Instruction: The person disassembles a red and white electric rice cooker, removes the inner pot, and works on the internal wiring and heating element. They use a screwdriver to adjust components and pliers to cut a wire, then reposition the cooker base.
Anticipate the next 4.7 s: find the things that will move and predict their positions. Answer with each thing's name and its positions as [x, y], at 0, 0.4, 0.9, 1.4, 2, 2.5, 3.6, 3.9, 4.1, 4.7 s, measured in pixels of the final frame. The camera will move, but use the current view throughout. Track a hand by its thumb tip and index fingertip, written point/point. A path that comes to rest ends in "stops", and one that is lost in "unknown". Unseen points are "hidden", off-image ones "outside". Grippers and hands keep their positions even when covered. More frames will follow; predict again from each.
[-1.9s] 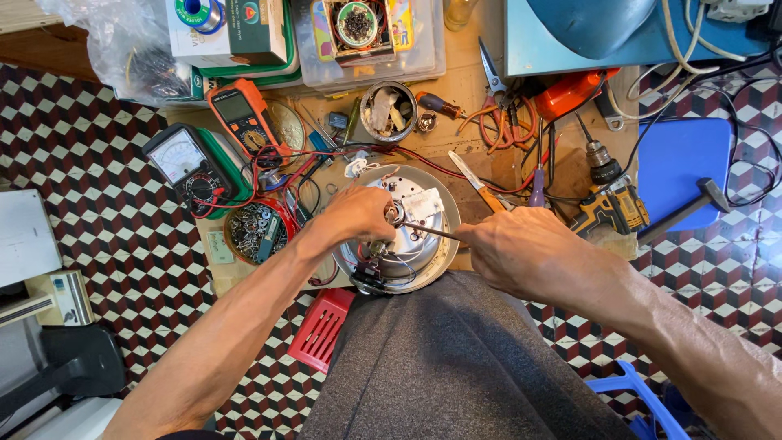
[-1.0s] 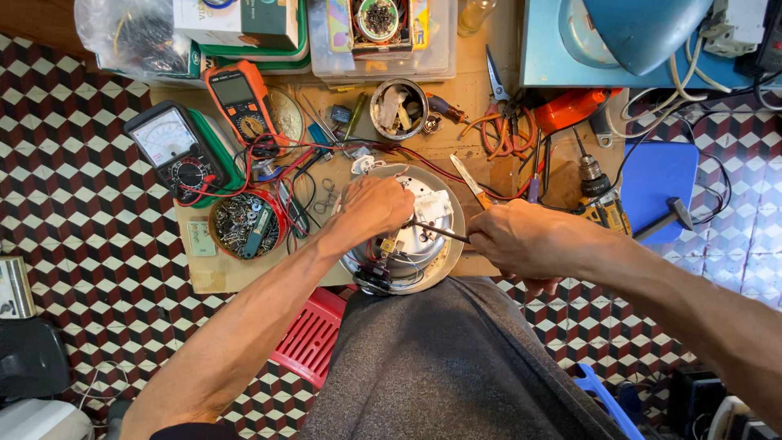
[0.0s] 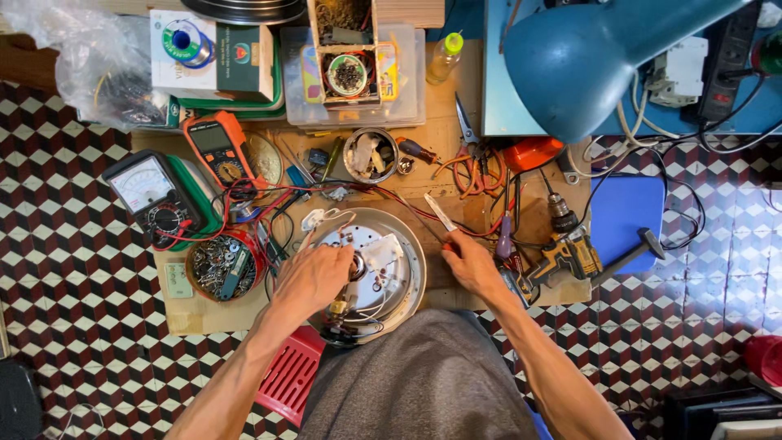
purple-handled screwdriver: [507, 220] [507, 220] [507, 218] [449, 193] [455, 190] stops
small yellow-green screwdriver: [331, 161] [331, 161] [331, 161] [331, 161] [331, 161] [346, 144] [412, 217] [417, 267] [417, 266] [395, 260]
left hand: [347, 248]/[338, 272] [336, 252]/[337, 273] [331, 265]/[341, 274] [334, 263]/[338, 279] [330, 265]/[338, 274] [334, 251]/[337, 269] [347, 238]/[340, 257] [361, 240]/[358, 233] [363, 236]/[362, 227] [362, 228]/[351, 247]
right hand: [446, 253]/[448, 240] [493, 226]/[502, 217] [498, 229]/[515, 224] [468, 213]/[471, 196] [451, 251]/[457, 233] [354, 172]/[348, 166] [431, 226]/[429, 214] [440, 266]/[437, 256] [436, 267]/[435, 259] [404, 250]/[407, 246]

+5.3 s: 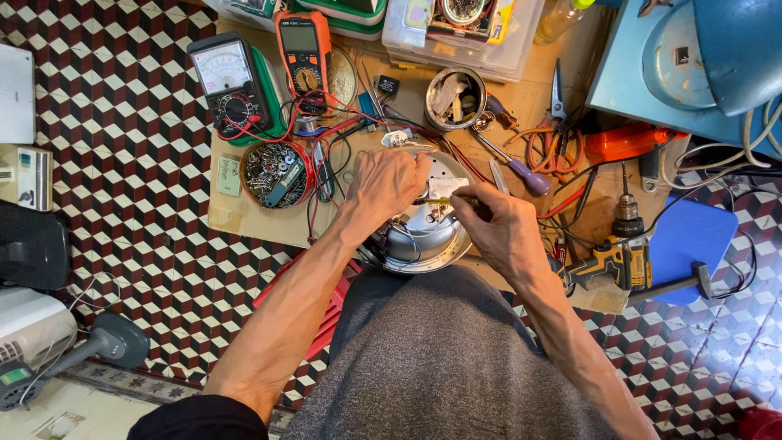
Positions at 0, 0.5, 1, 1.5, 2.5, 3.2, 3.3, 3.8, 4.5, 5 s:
red and white rice cooker: [415, 210] [419, 208] [421, 209] [422, 205] [424, 203] [426, 205] [425, 205] [426, 202] [429, 201] [433, 202]
small yellow-green screwdriver: [455, 200] [454, 189] [456, 178] [456, 170] [458, 169] [454, 173] [452, 173] [454, 170] [465, 175] [498, 165]
right hand: [456, 204]/[457, 196] [472, 170]/[461, 183] [475, 139]/[466, 166] [481, 140]/[461, 155] [483, 134]/[466, 158] [471, 133]/[460, 158] [467, 135]/[457, 160] [465, 128]/[458, 155] [482, 145]/[474, 165] [529, 139]/[514, 159]

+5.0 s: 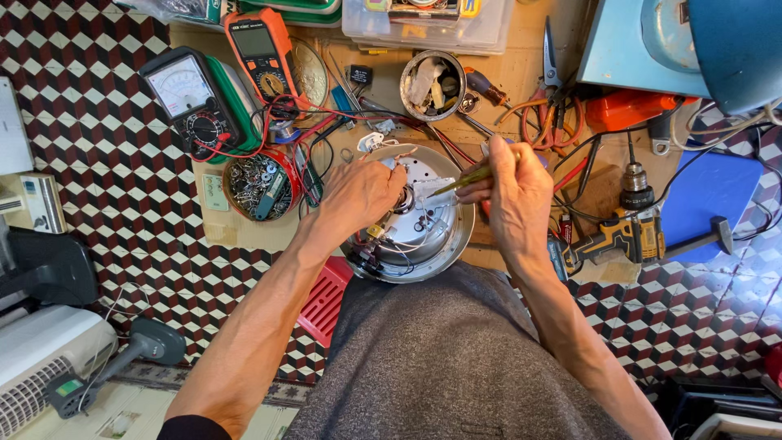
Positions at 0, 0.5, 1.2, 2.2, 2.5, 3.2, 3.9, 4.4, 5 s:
red and white rice cooker: [408, 214] [396, 211] [389, 207] [386, 200] [387, 200] [384, 190] [402, 217] [405, 226] [403, 218]
small yellow-green screwdriver: [467, 180] [478, 223] [435, 197] [426, 194] [425, 195] [427, 171] hidden hidden hidden
left hand: [400, 170]/[380, 195] [389, 166]/[392, 164] [334, 186]/[328, 168] [339, 190]/[338, 171] [338, 190]/[336, 170] [341, 186]/[340, 167] [321, 179]/[336, 173] [344, 180]/[346, 179] [324, 196]/[343, 187]
right hand: [500, 143]/[487, 163] [482, 177]/[477, 193] [439, 192]/[449, 183] [425, 193]/[437, 183] [425, 188]/[434, 182] [434, 161]/[441, 157] [502, 199]/[499, 205] [470, 217]/[458, 227] [469, 187]/[471, 181]

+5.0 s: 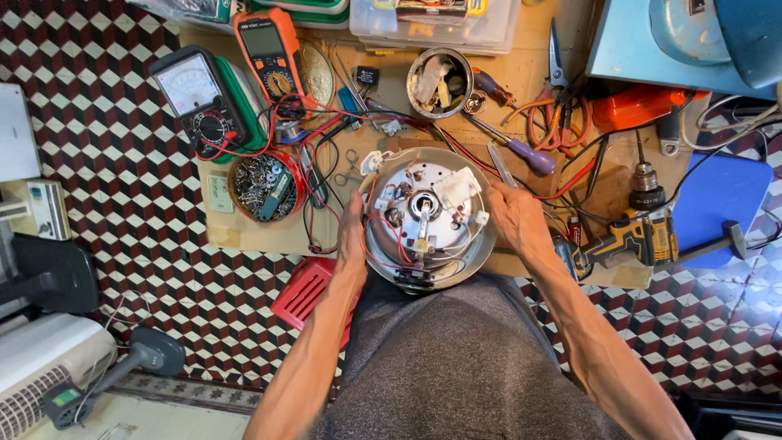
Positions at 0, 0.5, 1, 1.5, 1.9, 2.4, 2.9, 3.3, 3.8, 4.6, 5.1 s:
red and white rice cooker: [426, 220] [422, 214] [425, 211] [430, 210] stops
small yellow-green screwdriver: hidden hidden hidden hidden hidden hidden hidden hidden hidden [511, 225] [533, 242]
left hand: [350, 197]/[366, 190] [348, 226]/[355, 213] [353, 227]/[353, 208] [354, 227]/[353, 208] [355, 223]/[358, 207] [354, 210]/[358, 195] [348, 213]/[357, 196] [348, 209]/[359, 198] [356, 212]/[361, 199] [406, 227]/[365, 196] [412, 230]/[367, 195]
right hand: [494, 188]/[493, 184] [478, 166]/[473, 158] [483, 166]/[480, 154] [483, 160]/[480, 149] [486, 157]/[482, 147] [521, 172]/[515, 164] [418, 262]/[435, 232] [417, 259]/[431, 226] [436, 251]/[451, 226] [500, 224]/[512, 201] [549, 225]/[545, 213]

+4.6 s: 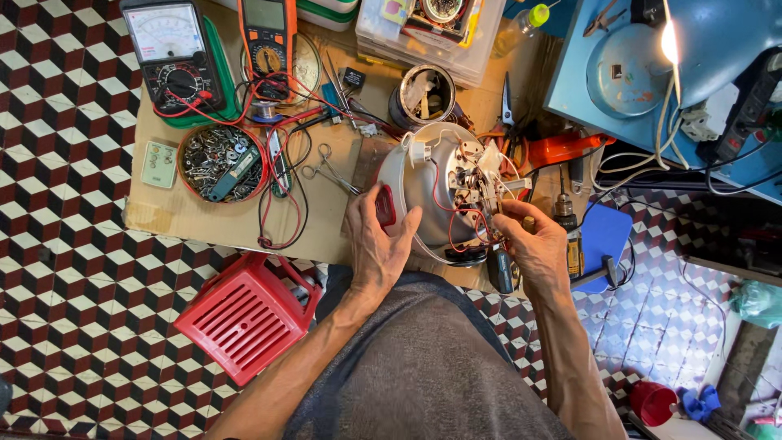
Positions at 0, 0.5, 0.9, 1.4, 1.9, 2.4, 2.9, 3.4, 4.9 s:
small yellow-green screwdriver: [503, 222] [525, 235] [504, 298] [504, 287] [501, 293] [491, 295] [463, 296] [467, 301] [476, 298]
left hand: [420, 215]/[378, 185] [431, 214]/[384, 182] [432, 209]/[382, 184] [429, 207]/[379, 189] [430, 209]/[377, 187] [431, 218]/[378, 177] [424, 216]/[372, 177] [426, 219]/[376, 180] [444, 223]/[391, 172]
right hand: [497, 219]/[502, 204] [542, 217]/[533, 212] [499, 247]/[493, 239] [508, 234]/[480, 246] [508, 232]/[493, 244] [503, 236]/[494, 240] [493, 254]/[481, 246] [494, 255]/[478, 252] [498, 255]/[482, 253]

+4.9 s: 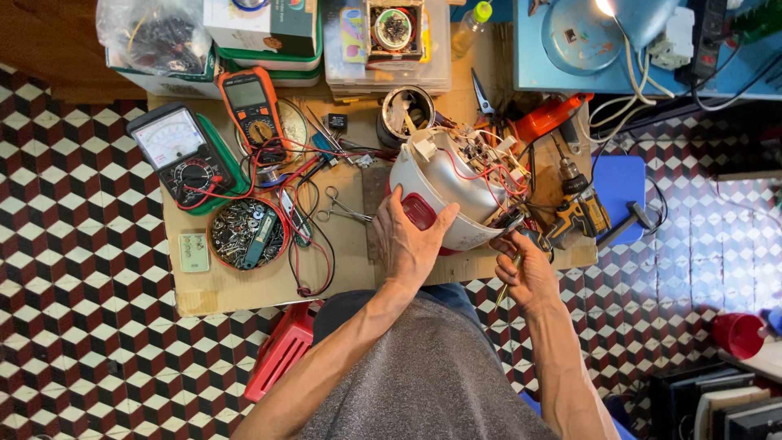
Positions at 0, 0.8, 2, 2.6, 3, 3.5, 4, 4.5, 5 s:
small yellow-green screwdriver: [510, 276] [510, 281] [510, 278] [505, 281] [503, 283] [511, 280] [503, 286] stops
right hand: [515, 230]/[501, 234] [516, 234]/[511, 242] [515, 234]/[511, 243] [510, 239]/[502, 243] [510, 241]/[504, 244] [517, 236]/[512, 244] [507, 245]/[500, 250] [508, 243]/[503, 251] [502, 247]/[494, 257]

